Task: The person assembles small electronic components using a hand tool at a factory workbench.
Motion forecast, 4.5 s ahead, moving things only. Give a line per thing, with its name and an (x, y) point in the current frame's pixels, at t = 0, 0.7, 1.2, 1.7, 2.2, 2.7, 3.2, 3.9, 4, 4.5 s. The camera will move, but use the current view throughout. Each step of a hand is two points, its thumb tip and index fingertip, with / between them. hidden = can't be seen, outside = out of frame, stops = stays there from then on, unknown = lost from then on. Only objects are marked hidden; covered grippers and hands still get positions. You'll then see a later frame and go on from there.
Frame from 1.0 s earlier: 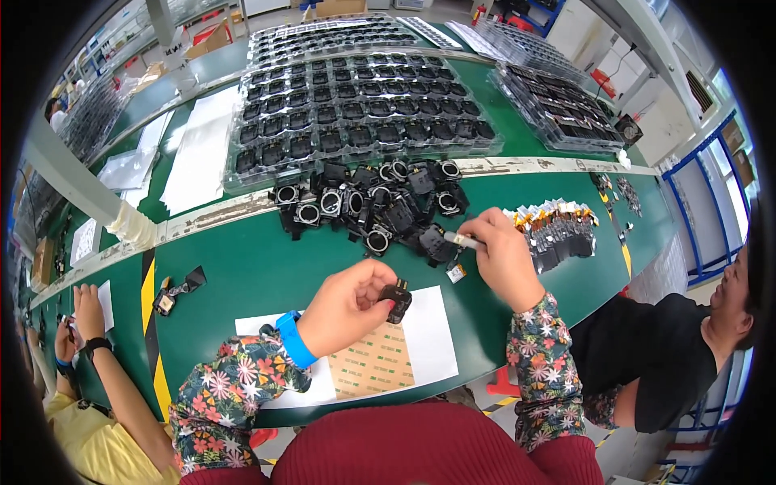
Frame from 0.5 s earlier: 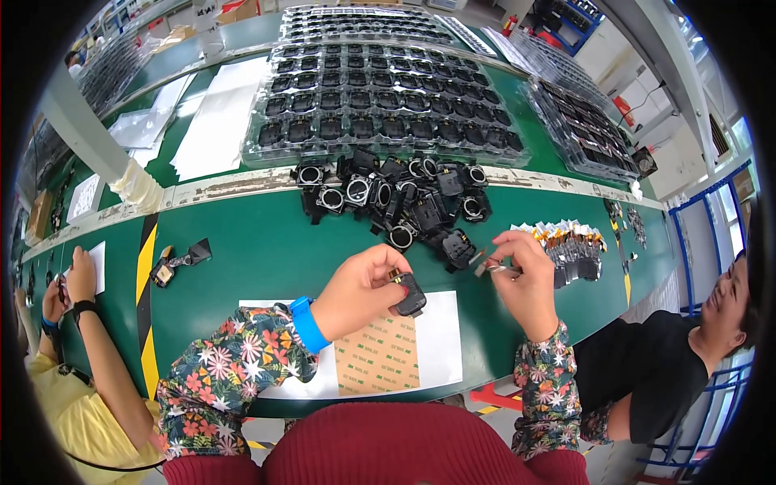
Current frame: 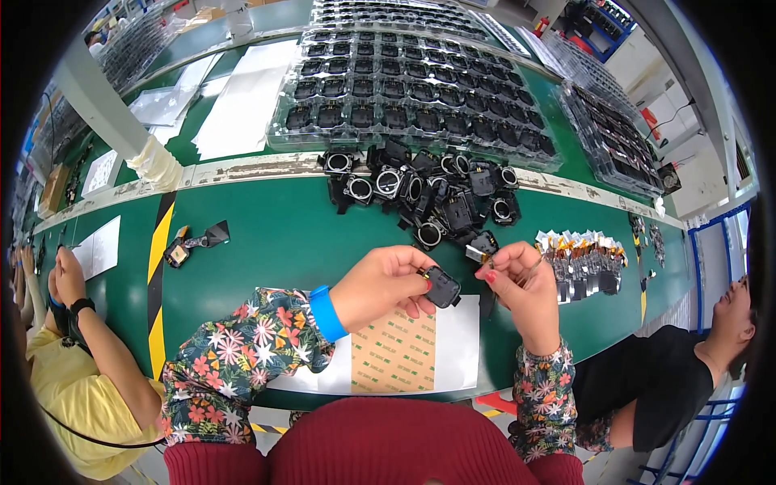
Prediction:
black plastic watch housing: (441, 287) (438, 274) (441, 275) (436, 283) (428, 280) (411, 331) (428, 349) (427, 298) (430, 287) (435, 286)
flex cable with small square module: (481, 264) (433, 287) (434, 290) (433, 299) (451, 301) (427, 348) (437, 366) (444, 315) (454, 310) (453, 307)
metal tweezers: (491, 264) (458, 331) (455, 334) (450, 332) (565, 297) (495, 297) (493, 297) (528, 267) (523, 274) (519, 286)
small tan adhesive square: hidden hidden hidden hidden hidden (431, 300) (431, 300) (456, 277) (449, 291) (439, 299)
left hand: (427, 283)/(439, 275) (423, 277)/(435, 267) (422, 281)/(433, 269) (423, 285)/(434, 274) (414, 286)/(427, 275) (393, 333)/(413, 326) (413, 349)/(429, 340) (422, 303)/(431, 292) (427, 293)/(432, 281) (429, 298)/(435, 284)
right hand: (488, 272)/(496, 263) (464, 309)/(447, 281) (464, 308)/(444, 284) (466, 311)/(440, 287) (550, 288)/(521, 289) (470, 302)/(468, 296) (468, 297)/(463, 285) (521, 265)/(511, 244) (515, 270)/(506, 248) (486, 286)/(487, 262)

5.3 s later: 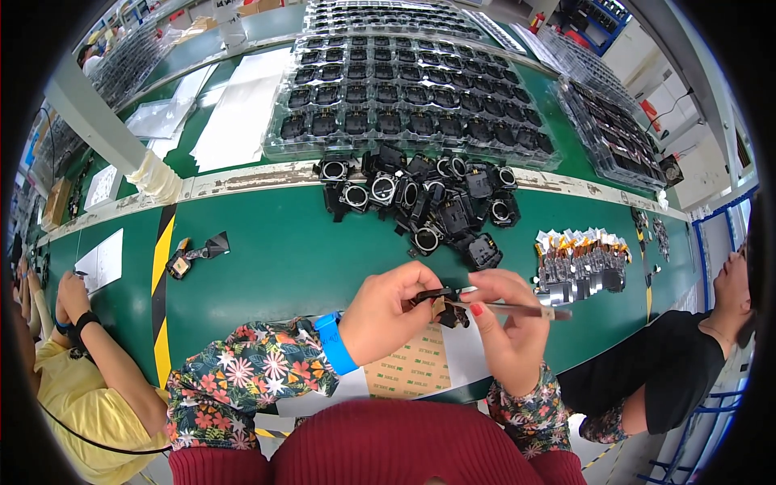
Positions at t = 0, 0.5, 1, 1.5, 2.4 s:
black plastic watch housing: (428, 296) (428, 296) (435, 301) (354, 264) (184, 267)
flex cable with small square module: (452, 315) (449, 315) (448, 316) (385, 284) (216, 270)
metal tweezers: (515, 310) (521, 351) (460, 289) (463, 322) (479, 303)
left hand: (431, 303)/(435, 295) (436, 303)/(434, 297) (428, 314)/(438, 301) (359, 274)/(361, 262) (430, 254)/(427, 232)
right hand: (474, 305)/(475, 280) (478, 335)/(479, 315) (449, 308)/(463, 290) (447, 317)/(447, 304) (490, 302)/(494, 292)

